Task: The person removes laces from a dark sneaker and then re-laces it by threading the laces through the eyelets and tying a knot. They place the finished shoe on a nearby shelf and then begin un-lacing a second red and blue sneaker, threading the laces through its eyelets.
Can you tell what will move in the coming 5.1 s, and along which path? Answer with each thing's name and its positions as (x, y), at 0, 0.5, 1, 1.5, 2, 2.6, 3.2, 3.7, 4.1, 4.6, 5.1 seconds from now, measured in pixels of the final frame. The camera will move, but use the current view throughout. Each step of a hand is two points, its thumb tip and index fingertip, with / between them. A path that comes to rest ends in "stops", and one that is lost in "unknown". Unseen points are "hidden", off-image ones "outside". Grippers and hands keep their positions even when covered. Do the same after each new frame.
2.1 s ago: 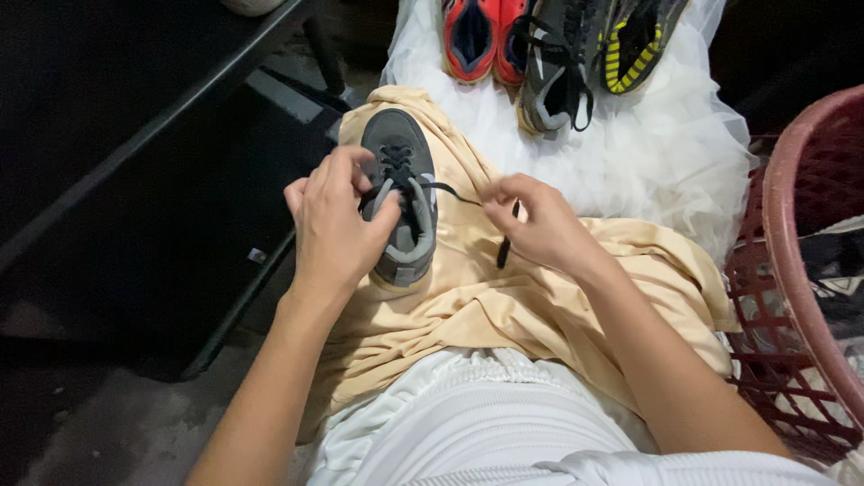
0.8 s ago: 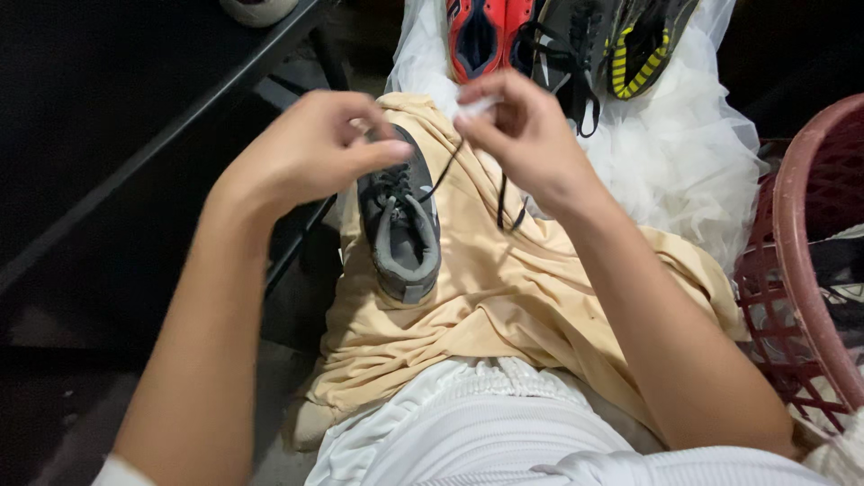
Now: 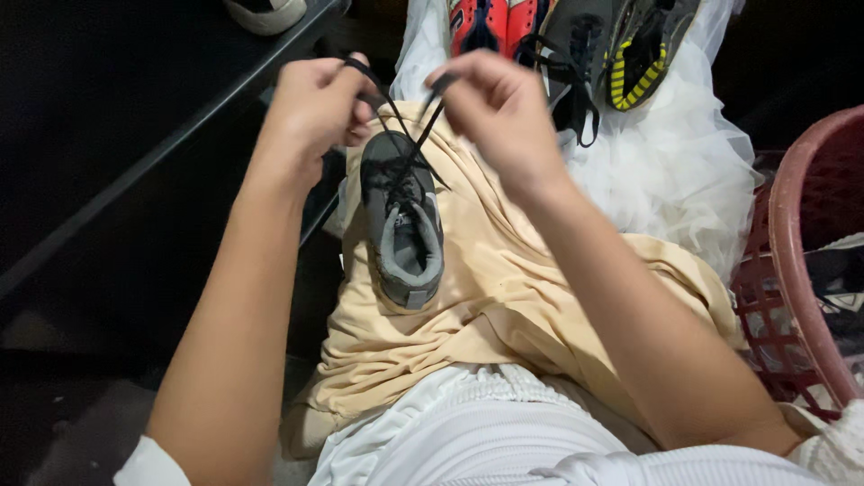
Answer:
black shoelace: (409, 159) (395, 165) (393, 170) (382, 170) (414, 161) (403, 196) (410, 195) (408, 182) (418, 182) (411, 183) (420, 179)
left hand: (360, 63)/(373, 99) (384, 188)/(388, 172) (371, 104)/(373, 110) (383, 131)/(373, 144) (400, 157)/(397, 163) (371, 214)/(371, 221) (340, 169)/(337, 196) (390, 106)/(414, 122) (424, 146)/(428, 138) (421, 145)/(428, 135) (411, 143)/(407, 146)
right hand: (442, 82)/(431, 86) (468, 48)/(443, 63) (425, 85)/(411, 85) (404, 196)/(397, 169) (516, 115)/(509, 144) (442, 214)/(437, 192) (469, 164)/(462, 193) (474, 113)/(455, 138) (445, 153)/(428, 138) (436, 147)/(427, 146) (438, 150)/(423, 132)

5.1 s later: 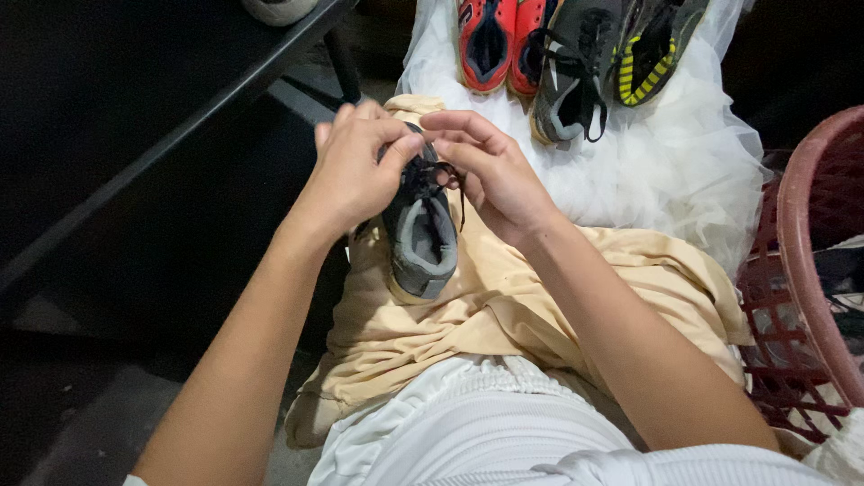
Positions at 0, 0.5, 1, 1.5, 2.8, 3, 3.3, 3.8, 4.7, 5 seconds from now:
dark gray sneaker: (421, 220) (421, 220) (421, 220) (421, 220) (587, 152) (691, 113) (756, 49) (736, 42) (675, 95) (680, 94)
dark gray sneaker: (575, 70) (575, 70) (575, 70) (575, 70) (575, 70) (575, 70) (575, 70) (657, 18) (644, 65) (639, 82)
black shoelace: (427, 175) (406, 175) (407, 175) (404, 186) (549, 153) (646, 116) (709, 66) (697, 56) (648, 98) (652, 95)
left hand: (419, 139)/(414, 143) (404, 127)/(420, 151) (383, 115)/(396, 146) (365, 122)/(357, 130) (550, 212)/(508, 153) (631, 180)/(595, 119) (685, 123)/(658, 74) (596, 112)/(559, 91) (583, 131)/(571, 127) (584, 144)/(583, 138)
right hand: (446, 147)/(430, 128) (429, 177)/(418, 159) (444, 201)/(438, 182) (474, 252)/(470, 252) (577, 229)/(574, 201) (662, 198)/(666, 170) (706, 141)/(716, 116) (697, 127)/(707, 102) (666, 147)/(662, 140) (693, 149)/(674, 139)

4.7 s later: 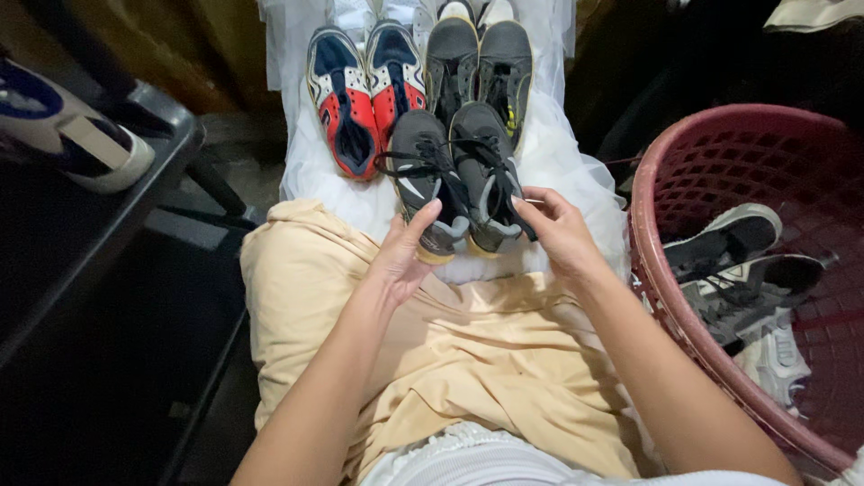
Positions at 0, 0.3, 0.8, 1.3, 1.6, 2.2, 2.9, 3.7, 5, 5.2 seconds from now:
dark gray sneaker: (485, 175) (483, 179) (494, 181) (489, 181) (486, 178) (484, 188) (488, 189) (233, 98) hidden hidden
dark gray sneaker: (427, 182) (427, 198) (436, 198) (434, 201) (431, 201) (429, 187) (434, 195) (238, 101) hidden hidden
black shoelace: (486, 161) (485, 161) (494, 164) (490, 168) (487, 169) (489, 175) (489, 172) (285, 13) hidden hidden
left hand: (434, 209)/(431, 200) (439, 220)/(443, 208) (449, 223)/(461, 218) (446, 218)/(463, 217) (450, 222)/(449, 213) (448, 227)/(449, 204) (451, 230)/(459, 216) (177, 200)/(267, 151) unknown
right hand: (514, 200)/(512, 191) (531, 201)/(517, 192) (539, 218)/(539, 193) (509, 260)/(505, 221) (508, 272)/(495, 221) (475, 283)/(469, 231) (472, 279)/(468, 239) (340, 301)/(306, 213) unknown

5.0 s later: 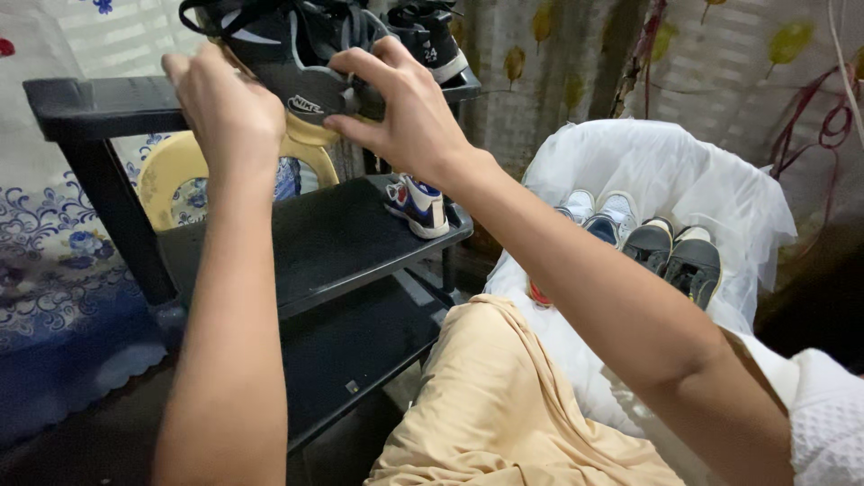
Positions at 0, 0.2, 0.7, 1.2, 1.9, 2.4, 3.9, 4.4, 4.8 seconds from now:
dark gray sneaker: (362, 40) (348, 35) (340, 65) (339, 61) (280, 39) (217, 41) (237, 62) (240, 80) (240, 80)
dark gray sneaker: (281, 51) (281, 58) (279, 46) (279, 52) (204, 37) (145, 32) (170, 56) (146, 55) (168, 87)
left hand: (239, 82)/(232, 70) (246, 66)/(242, 61) (319, 89)/outside (320, 95)/(257, 9) (243, 83)/outside (166, 76)/outside (182, 94)/(144, 27) (168, 72)/outside (327, 178)/(304, 167)
right hand: (329, 123)/(333, 62) (320, 108)/(319, 40) (347, 68)/outside (353, 64)/outside (286, 32)/outside (225, 23)/outside (243, 85)/(244, 27) (270, 82)/(271, 11) (345, 135)/(345, 96)

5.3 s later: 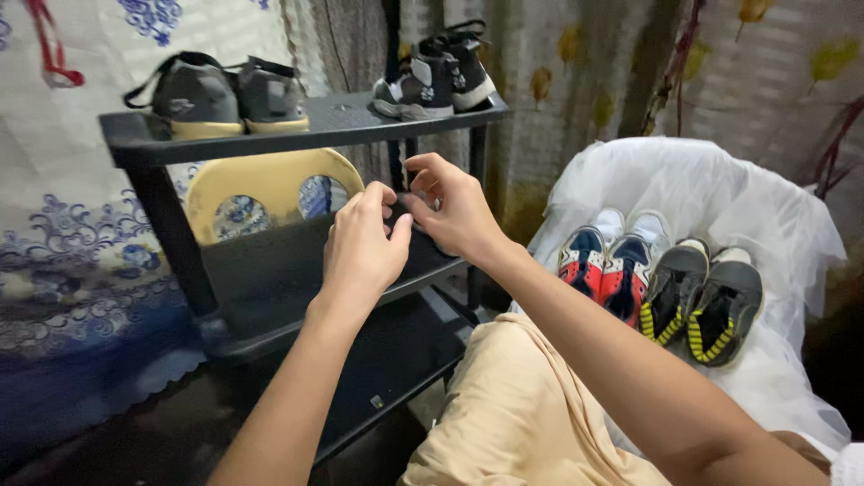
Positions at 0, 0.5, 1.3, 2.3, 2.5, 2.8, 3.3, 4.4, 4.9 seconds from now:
red, white and blue sneaker: (581, 265) (581, 265) (581, 265) (592, 254) (590, 256) (589, 255) (578, 282) (504, 360) (504, 363)
navy blue shoelace: hidden hidden hidden hidden hidden hidden (577, 299) (503, 374) (512, 379)
left hand: (407, 217)/(390, 201) (463, 238)/(448, 216) (581, 310)/(574, 288) (578, 290)/(558, 272) (579, 291)/(561, 275) (574, 288)/(562, 276) (560, 302)/(543, 299) (497, 377)/(475, 373) (484, 379)/(479, 360)
right hand: (407, 200)/(409, 163) (464, 234)/(469, 200) (588, 307)/(598, 283) (596, 311)/(601, 298) (593, 312)/(596, 297) (594, 308)/(598, 292) (591, 321)/(591, 308) (508, 384)/(505, 347) (528, 365)/(527, 360)

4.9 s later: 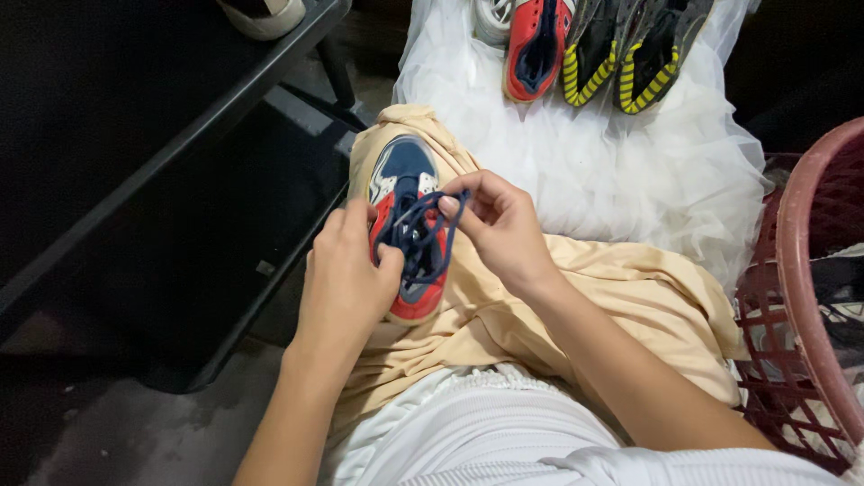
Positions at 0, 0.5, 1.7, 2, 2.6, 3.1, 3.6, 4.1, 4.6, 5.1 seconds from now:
red, white and blue sneaker: (408, 227) (415, 236) (428, 233) (430, 231) (428, 237) (428, 237) (428, 237) (421, 230) (414, 213) (416, 207)
navy blue shoelace: (425, 227) (500, 182) (541, 216) (492, 244) (521, 244) (512, 253) (510, 259) (502, 262) (508, 266) (507, 255)
left hand: (385, 244)/(372, 217) (408, 255)/(388, 204) (427, 253)/(442, 198) (439, 242)/(448, 204) (457, 196)/(458, 190) (479, 181)/(471, 180) (441, 173)/(431, 177) (421, 242)/(403, 189) (406, 189)/(407, 179) (425, 188)/(422, 170)
right hand: (443, 204)/(442, 195) (532, 158)/(533, 145) (573, 213)/(580, 170) (481, 253)/(485, 237) (586, 173)/(577, 175) (528, 210)/(529, 169) (497, 198)/(491, 183) (469, 192)/(463, 182) (456, 172)/(452, 168) (455, 156)/(447, 150)

